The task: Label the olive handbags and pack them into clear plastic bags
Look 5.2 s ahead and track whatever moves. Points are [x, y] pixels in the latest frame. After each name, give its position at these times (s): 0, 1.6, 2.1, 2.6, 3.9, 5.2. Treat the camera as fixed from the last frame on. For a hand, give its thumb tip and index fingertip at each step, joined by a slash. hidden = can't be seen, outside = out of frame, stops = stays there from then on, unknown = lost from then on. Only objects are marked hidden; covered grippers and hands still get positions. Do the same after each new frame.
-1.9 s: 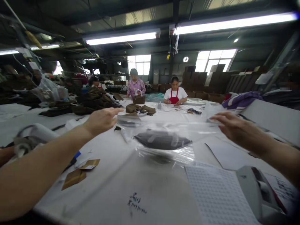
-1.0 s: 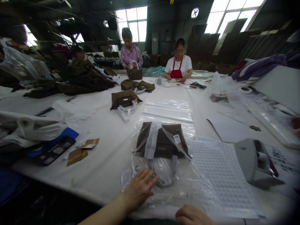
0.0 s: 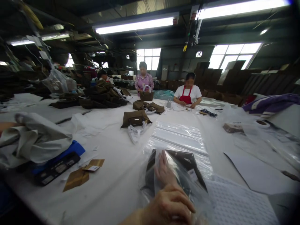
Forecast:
clear plastic bag: [174, 184] [175, 186] [176, 194] [173, 217] [170, 190] [170, 190]
sheet of sticker labels: [237, 203] [237, 203] [237, 203] [237, 203] outside [258, 224]
left hand: outside [198, 165]/[194, 161] [200, 202]/[197, 181] [198, 211]/[199, 192] [246, 199]/[239, 197] [255, 187]/[244, 177]
right hand: [153, 170]/[153, 156] [196, 200]/[206, 188] unknown

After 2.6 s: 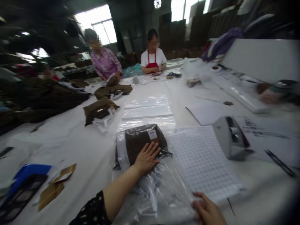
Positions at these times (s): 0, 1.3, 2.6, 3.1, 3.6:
clear plastic bag: [148, 175] [143, 158] [143, 158] [147, 157] [143, 152]
sheet of sticker labels: [204, 161] [199, 160] [197, 149] [162, 156] [162, 156]
left hand: [160, 163]/[161, 150] [192, 138]/[190, 138] [194, 127]/[190, 123] [128, 148]/[128, 140] [109, 141]/[115, 138]
right hand: [196, 204]/[193, 200] [199, 137]/[197, 134] [203, 138]/[202, 139] [153, 132]/[156, 135] [128, 127]/[134, 130]

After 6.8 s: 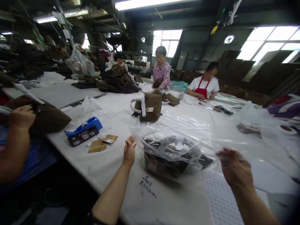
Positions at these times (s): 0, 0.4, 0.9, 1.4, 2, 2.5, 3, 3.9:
olive handbag with wrapped handles: [171, 159] [173, 159] [170, 160] [169, 158] [168, 157] [170, 157] [183, 135] [178, 156]
clear plastic bag: [172, 153] [181, 151] [175, 154] [173, 150] [176, 147] [176, 147] [188, 127] [174, 178]
left hand: [130, 140]/[136, 136] [139, 116]/[139, 118] [138, 124]/[136, 123] [134, 121]/[133, 121] [132, 120]/[128, 120] [135, 117]/[132, 118] [151, 93]/[152, 99] [130, 191]/[133, 197]
right hand: [228, 150]/[223, 149] [274, 153]/[281, 151] [175, 139]/[179, 137] [217, 145]/[223, 142] [245, 145]/[248, 150] [245, 141]/[242, 141] [255, 113]/[261, 112] outside/[167, 199]

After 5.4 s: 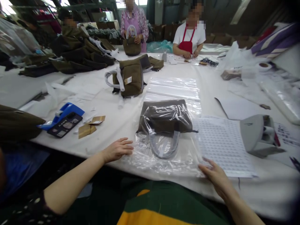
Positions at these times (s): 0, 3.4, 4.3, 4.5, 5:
olive handbag with wrapped handles: [165, 117] [166, 123] [167, 122] [171, 119] [173, 121]
clear plastic bag: [165, 136] [168, 138] [169, 139] [173, 139] [172, 128]
left hand: [127, 153]/[132, 156] [163, 135]/[156, 126] [164, 133]/[163, 126] [165, 128]/[165, 121] [156, 162]/[159, 161]
right hand: [201, 163]/[207, 158] [214, 130]/[221, 133] [210, 138]/[198, 142] [200, 155]/[191, 155] [195, 146]/[190, 146]

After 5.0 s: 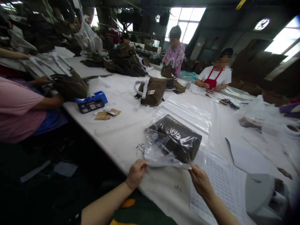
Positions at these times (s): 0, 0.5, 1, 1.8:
olive handbag with wrapped handles: [176, 137] [170, 143] [171, 146] [168, 138]
clear plastic bag: [172, 144] [163, 148] [166, 149] [165, 143]
left hand: [146, 166]/[149, 167] [130, 160]/[135, 158] [158, 152]/[158, 142] [160, 151]/[160, 139]
right hand: [188, 169]/[183, 169] [169, 163]/[173, 174] [176, 179]/[179, 171] outside

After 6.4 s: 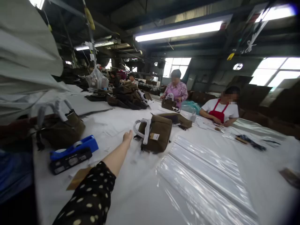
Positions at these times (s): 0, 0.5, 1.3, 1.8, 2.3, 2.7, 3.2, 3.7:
olive handbag with wrapped handles: [157, 134] [165, 138] hidden outside outside outside outside outside
left hand: [134, 130]/[133, 131] [156, 120]/[158, 123] unknown

